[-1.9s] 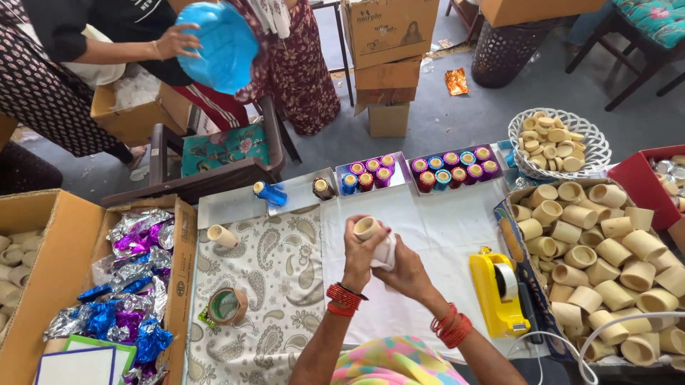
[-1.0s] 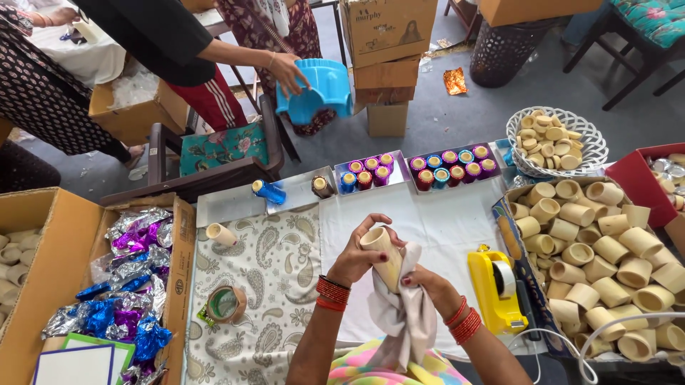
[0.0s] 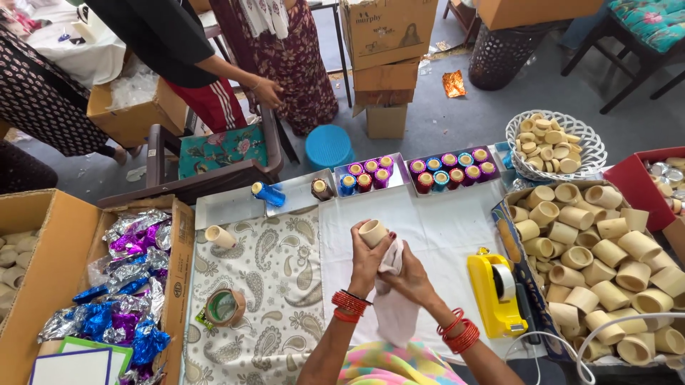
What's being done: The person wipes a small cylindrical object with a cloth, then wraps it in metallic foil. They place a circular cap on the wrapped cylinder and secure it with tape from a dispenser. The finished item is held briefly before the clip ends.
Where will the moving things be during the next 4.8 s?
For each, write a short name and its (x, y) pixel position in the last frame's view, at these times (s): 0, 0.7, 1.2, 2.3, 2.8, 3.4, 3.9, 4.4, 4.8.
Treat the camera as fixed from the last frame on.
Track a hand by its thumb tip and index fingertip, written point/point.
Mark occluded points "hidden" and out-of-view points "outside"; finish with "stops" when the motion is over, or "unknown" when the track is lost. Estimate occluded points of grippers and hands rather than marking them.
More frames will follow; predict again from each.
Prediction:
pale wooden cylinder: (375, 235) (376, 231) (373, 235) (381, 258) (376, 297) (367, 298) (374, 304) stops
pale pinkish-grey cloth: (395, 299) (387, 301) (389, 250) (387, 302) (440, 224) (444, 219) stops
copper foil sheet: hidden hidden hidden hidden outside hidden hidden (138, 307) (198, 284)
left hand: (392, 238)/(373, 222) (388, 239)/(384, 223) (373, 249)/(367, 237) (366, 250)/(380, 242) (376, 310)/(371, 286) (305, 311)/(292, 294) (176, 384)/(143, 369) (120, 293)/(121, 295) (182, 264)/(176, 282)
right hand: (379, 273)/(388, 243) (383, 262)/(382, 244) (390, 265)/(407, 234) (405, 237)/(385, 238) (433, 219)/(456, 203) (385, 317)/(376, 286) (384, 318)/(389, 293) stops

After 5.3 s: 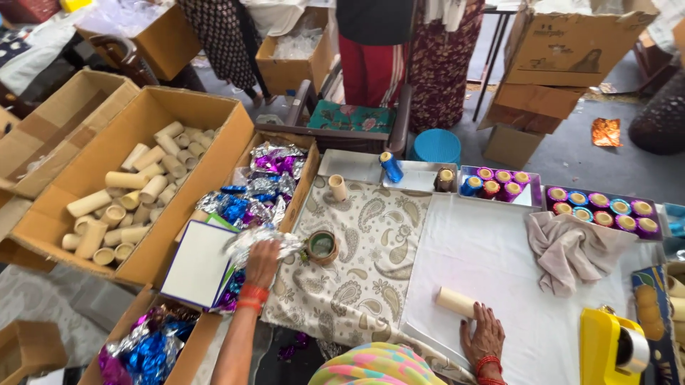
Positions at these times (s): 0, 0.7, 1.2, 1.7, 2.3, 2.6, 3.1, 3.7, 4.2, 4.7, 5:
pale wooden cylinder: (456, 303) (460, 302) (461, 306) (460, 305) (458, 306) (457, 305) (456, 306) (455, 299) (515, 266) (507, 289) (521, 314)
copper foil sheet: (263, 246) (244, 271) hidden hidden hidden (245, 277) stops
purple and silver foil sheet: hidden hidden hidden hidden (265, 198) (259, 182) (274, 196) (283, 176) (425, 231) (462, 246) (468, 257)
left hand: (276, 249)/(276, 246) (264, 257)/(257, 259) (255, 266)/(252, 267) (279, 267)/(266, 263) (266, 202)/(263, 204) (254, 188)/(256, 189) (280, 229)/(286, 218) (299, 205)/(298, 199) (413, 233)/(419, 228) (438, 247)/(446, 246) (459, 246)/(470, 246)
right hand: (464, 321)/(478, 300) (467, 323)/(483, 303) (469, 326)/(483, 306) (470, 326)/(484, 307) (469, 326)/(481, 307) (471, 327)/(482, 307) (469, 327)/(481, 309) (458, 315)/(479, 301) (513, 276)/(500, 274) (492, 306)/(512, 301) (523, 275)/(507, 268)

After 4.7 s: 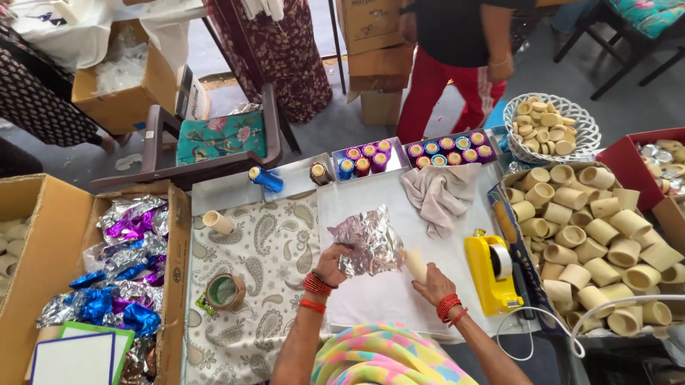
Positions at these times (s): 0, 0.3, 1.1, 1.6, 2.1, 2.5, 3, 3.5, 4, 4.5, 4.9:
pale wooden cylinder: (416, 266) (429, 289) (429, 289) (429, 289) (429, 289) (429, 289) (437, 291) (459, 268) (405, 289) stops
purple and silver foil sheet: (367, 242) (376, 255) (412, 236) (414, 228) (412, 237) (407, 260) (407, 266) (411, 265) (408, 258) stops
left hand: (346, 251)/(353, 247) (360, 246)/(370, 243) (360, 224)/(358, 236) (310, 221)/(313, 222) (393, 250)/(375, 239) (382, 281)/(373, 268) (386, 289)/(380, 286) (395, 294)/(387, 282) (396, 305)/(389, 281) (382, 303)/(374, 288) (396, 301)/(404, 287)
right hand: (412, 283)/(428, 272) (426, 249)/(414, 245) (457, 215)/(452, 217) (464, 239)/(458, 246) (419, 274)/(424, 275) (427, 293)/(425, 300) (433, 300)/(446, 281) (454, 281)/(461, 274) (412, 304)/(412, 282) stops

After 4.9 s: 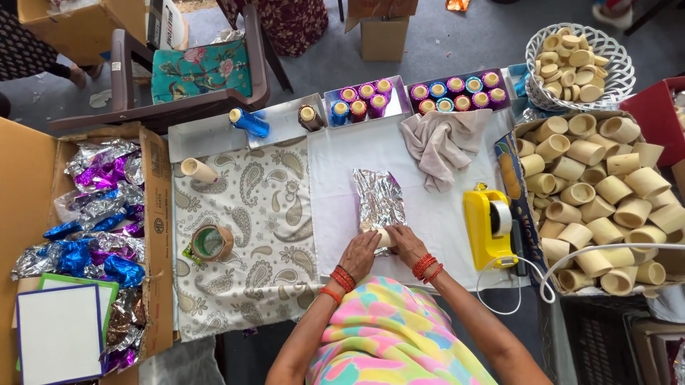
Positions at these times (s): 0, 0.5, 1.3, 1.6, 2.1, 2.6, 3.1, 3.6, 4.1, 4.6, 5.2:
left hand: (372, 248)/(380, 236) (368, 239)/(377, 229) (369, 231)/(375, 225) (383, 250)/(375, 223) (373, 238)/(371, 228) (377, 240)/(383, 232) (372, 240)/(381, 234) (375, 241)/(384, 234) (378, 241)/(377, 228) (378, 247)/(381, 235) (379, 251)/(388, 232)
right hand: (392, 248)/(385, 226) (410, 243)/(412, 229) (389, 245)/(388, 239) (389, 238)/(388, 234) (387, 231)/(385, 226) (385, 228)/(384, 219) (387, 202)/(398, 180) (394, 190)/(398, 191) (392, 228)/(394, 209) (395, 217)/(401, 220) (401, 222)/(402, 211)

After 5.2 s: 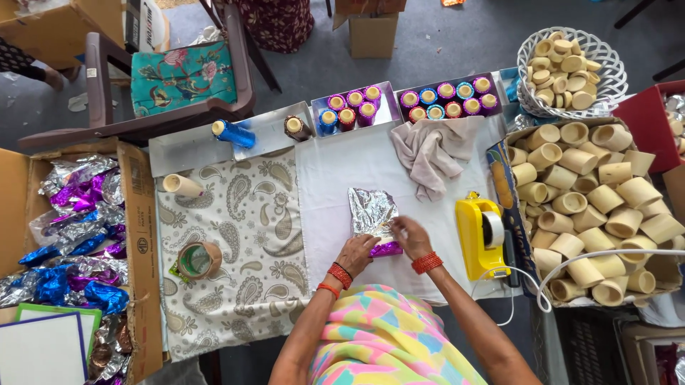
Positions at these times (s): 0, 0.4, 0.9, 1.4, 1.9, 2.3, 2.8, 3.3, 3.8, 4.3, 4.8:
pale wooden cylinder: (382, 243) (376, 252) (377, 250) (403, 223) (378, 243) (379, 248) (379, 235) (387, 229) (374, 244) (370, 246) (380, 242)
purple and silver foil sheet: (374, 219) (377, 218) (374, 222) (372, 224) (365, 241) (364, 220) (367, 219) (372, 213) stops
left hand: (372, 259)/(380, 240) (365, 266)/(366, 243) (364, 254)/(345, 239) (354, 254)/(344, 241) (354, 204)/(355, 209) (356, 210)/(357, 193) (346, 237)/(349, 220) (361, 248)/(358, 217) (353, 251)/(354, 218) (350, 254)/(354, 219) (359, 248)/(371, 234)
right hand: (394, 229)/(395, 218) (382, 253)/(380, 233) (383, 265)/(383, 243) (401, 229)/(404, 222) (390, 251)/(380, 228) (391, 258)/(382, 237) (382, 252)/(384, 228) (389, 247)/(394, 222) (386, 254)/(378, 232) (381, 256)/(375, 234) (387, 265)/(387, 246)

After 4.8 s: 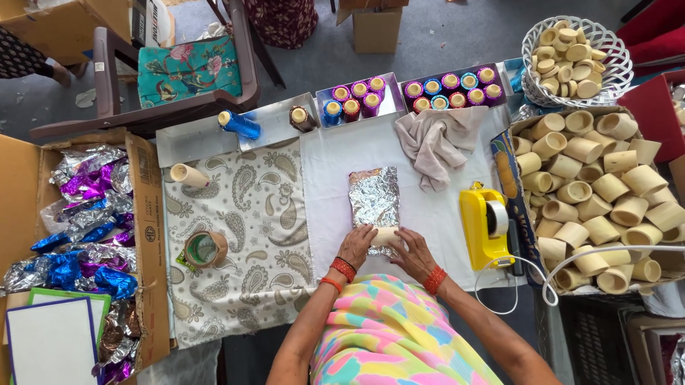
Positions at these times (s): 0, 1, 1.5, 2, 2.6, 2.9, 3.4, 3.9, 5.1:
left hand: (364, 243)/(375, 229) (367, 236)/(376, 223) (365, 218)/(363, 212) (371, 244)/(373, 231) (370, 237)/(368, 228) (369, 237)/(367, 226) (371, 241)/(376, 225) (367, 235)/(374, 228) (376, 248)/(377, 231)
right hand: (392, 260)/(391, 240) (394, 245)/(390, 239) (391, 232)/(387, 226) (390, 231)/(387, 225) (395, 236)/(391, 223) (385, 248)/(376, 230) (391, 238)/(378, 221) (384, 240)/(382, 213) (364, 185)/(359, 180)

